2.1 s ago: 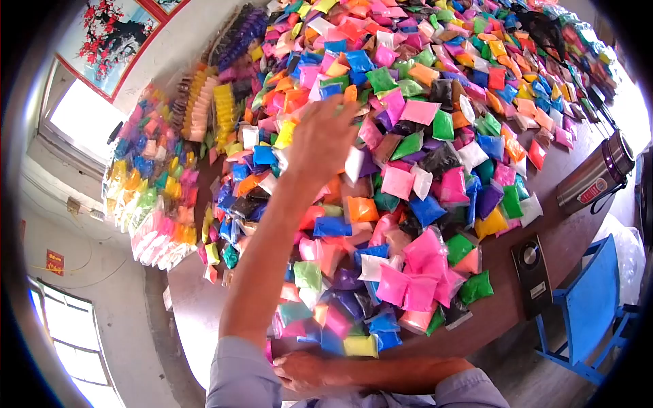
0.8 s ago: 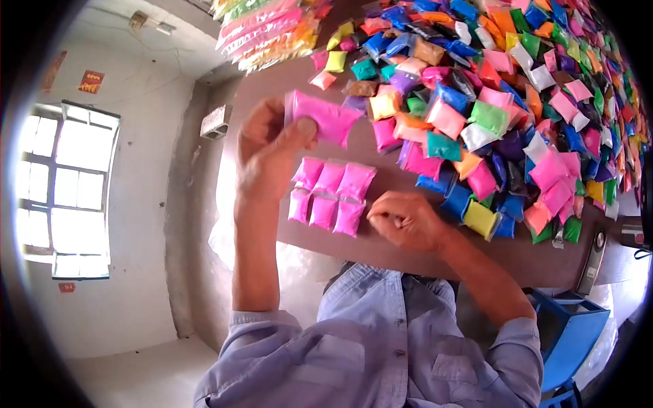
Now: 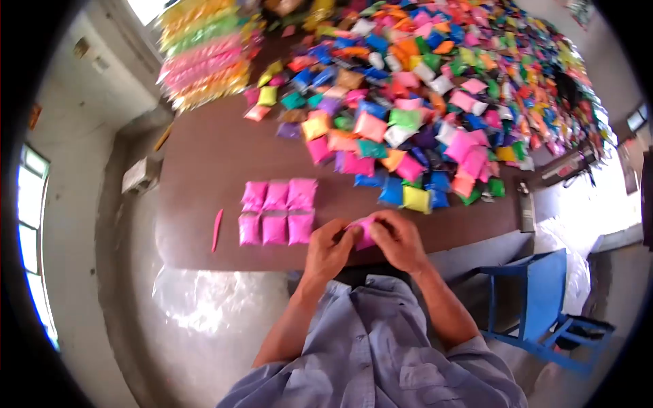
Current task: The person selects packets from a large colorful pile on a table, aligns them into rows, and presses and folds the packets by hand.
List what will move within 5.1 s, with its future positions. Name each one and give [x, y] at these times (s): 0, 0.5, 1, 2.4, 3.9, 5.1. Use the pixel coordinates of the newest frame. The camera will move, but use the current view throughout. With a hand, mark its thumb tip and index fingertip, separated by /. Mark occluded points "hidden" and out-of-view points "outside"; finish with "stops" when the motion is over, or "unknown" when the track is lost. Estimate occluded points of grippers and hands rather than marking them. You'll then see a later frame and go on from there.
bright pink packet: [363, 233] [371, 223] [377, 218] [368, 232] [374, 226] [371, 238]
left hand: [356, 229]/[355, 228] [364, 218]/[358, 227] [380, 224]/[373, 228] [366, 223]/[361, 231] [369, 220]/[364, 231] [360, 216]/[359, 229]
right hand: [371, 227]/[370, 222] [378, 212]/[376, 212] [387, 211]/[382, 214] [376, 216]/[371, 219] stops

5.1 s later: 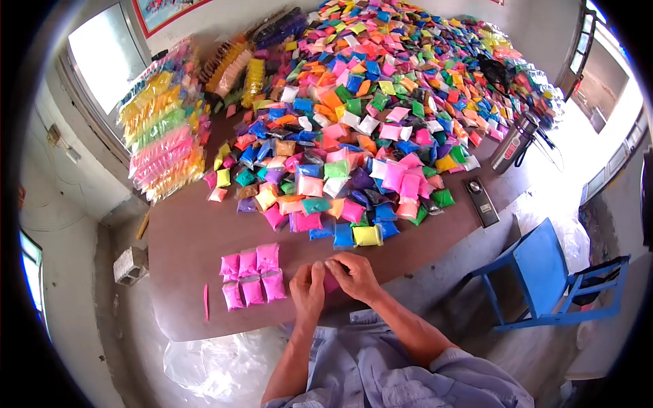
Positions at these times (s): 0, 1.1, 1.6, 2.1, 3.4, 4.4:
bright pink packet: [330, 279] [332, 254] [329, 262] [326, 271] [328, 268] [328, 262]
left hand: [316, 264]/[320, 275] [332, 282]/[325, 263] [324, 270]/[320, 264] [317, 266]/[317, 263] [323, 269]/[321, 266] [329, 272]/[322, 266]

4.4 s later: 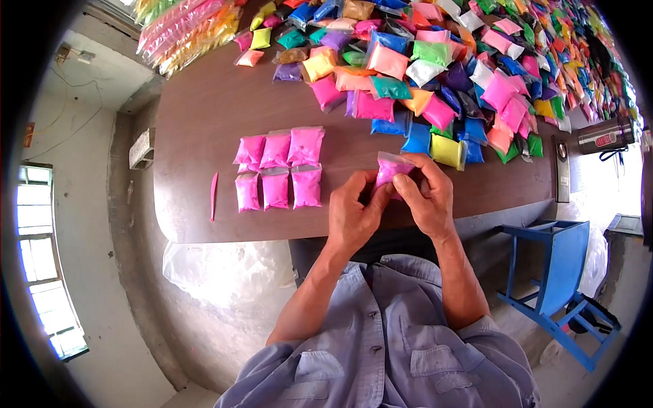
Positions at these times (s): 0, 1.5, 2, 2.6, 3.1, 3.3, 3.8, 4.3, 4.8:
bright pink packet: [393, 173] [384, 192] [387, 189] [389, 184] [388, 188] [390, 186] [396, 180] [398, 177] [390, 176]
left hand: [389, 188]/[380, 176] [375, 180]/[375, 177] [382, 183]/[376, 188] [389, 190]/[380, 189] [382, 184]/[376, 185] [388, 190]/[381, 192] [394, 193]/[389, 182] stops
right hand: [398, 178]/[398, 162] [390, 179]/[392, 174] [395, 177]/[394, 172] [398, 176]/[397, 169] [396, 180]/[395, 173] [399, 177]/[399, 170] [404, 173]/[404, 164] [407, 171]/[406, 161] [410, 172]/[411, 165]

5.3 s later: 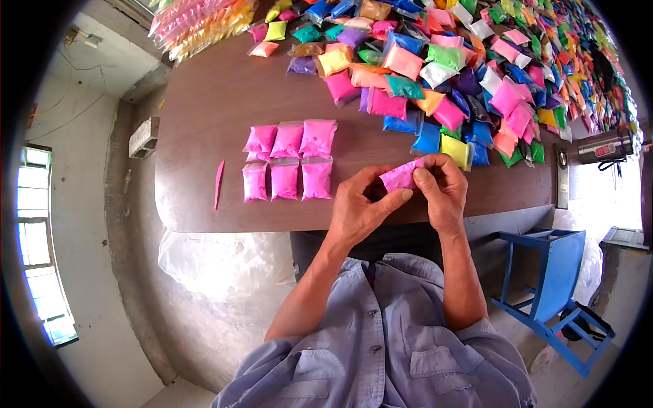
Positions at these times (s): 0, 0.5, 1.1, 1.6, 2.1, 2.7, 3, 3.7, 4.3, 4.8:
bright pink packet: [402, 176] [404, 175] [394, 180] [389, 184] [386, 189] [382, 191] [380, 194] [387, 192] [403, 197] [406, 198]
thin pink plastic tool: [218, 185] [218, 185] [218, 185] [218, 185] [218, 185] [218, 185] [217, 180] [208, 182] [400, 204] [403, 192]
left hand: [406, 189]/[395, 171] [409, 190]/[397, 174] [399, 186]/[394, 177] [396, 184]/[393, 178] [394, 190]/[375, 166] [222, 190]/[213, 182] [221, 183]/[217, 182] [206, 185]/[207, 186] [390, 209]/[387, 206] [395, 188]/[394, 184]
right hand: [417, 171]/[418, 162] [420, 167]/[420, 161] [411, 178]/[410, 169] [407, 178]/[405, 174] [402, 174]/[401, 168] [387, 207]/[391, 179] [380, 218]/[386, 184] [390, 210]/[393, 189] [417, 222]/[413, 212] [414, 222]/[415, 209]

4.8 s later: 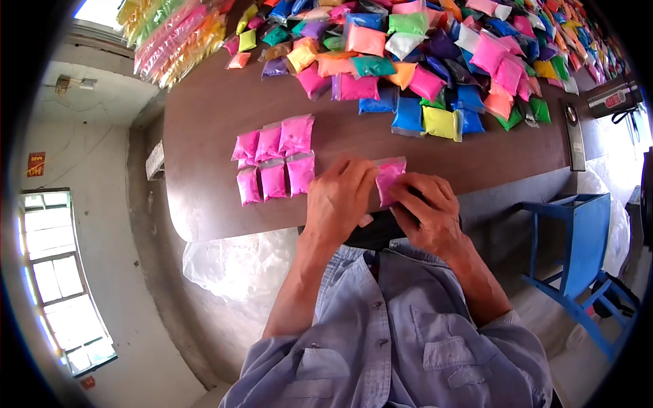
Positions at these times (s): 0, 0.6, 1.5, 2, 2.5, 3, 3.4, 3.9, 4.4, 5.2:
bright pink packet: [390, 181] [390, 181] [390, 182] [405, 173] [406, 172] [408, 175] [404, 177] [403, 176] [401, 177] [395, 176]
thin pink plastic tool: [384, 175] [385, 158] [368, 160] [392, 170] [395, 154] [410, 156] [395, 168] [386, 166] [383, 169] [230, 192]
left hand: [373, 172]/[371, 169] [378, 163]/[376, 160] [358, 166]/[355, 164] [386, 176]/[381, 174] [389, 156]/[383, 154] [400, 156]/[395, 155] [384, 171]/[380, 169] [375, 172]/[371, 172] [372, 176]/[369, 176] [224, 202]/[227, 206]
right hand: [402, 205]/[398, 192] [400, 203]/[399, 191] [396, 203]/[395, 188] [434, 183]/[436, 167] [415, 186]/[417, 177] [416, 189]/[416, 182] [415, 189]/[414, 178] [413, 189]/[415, 174] [415, 186]/[414, 175] [393, 198]/[401, 177]

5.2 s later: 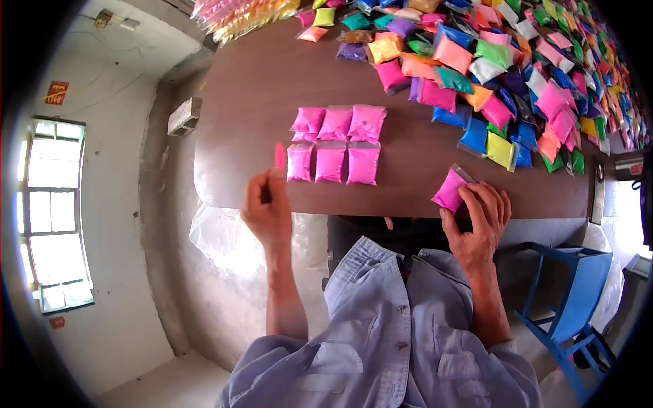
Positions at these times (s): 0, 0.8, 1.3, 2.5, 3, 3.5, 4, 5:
bright pink packet: [452, 189] [310, 168] [300, 161] [306, 167] [306, 167] [306, 167] hidden hidden
thin pink plastic tool: [280, 163] [256, 152] [258, 152] [262, 160] [262, 160] hidden hidden hidden
left hand: [275, 172]/[274, 176] [246, 159]/[247, 162] [244, 159]/[247, 163] [248, 157]/[246, 160] [355, 15]/[347, 17] outside outside [539, 20]/[525, 9]
right hand: [447, 208]/[462, 190] [310, 185]/[303, 166] [297, 176]/[292, 160] [382, 170]/[382, 164] [389, 158]/[390, 155] [416, 160]/[411, 147] [366, 194]/[361, 176] [379, 168]/[381, 162]

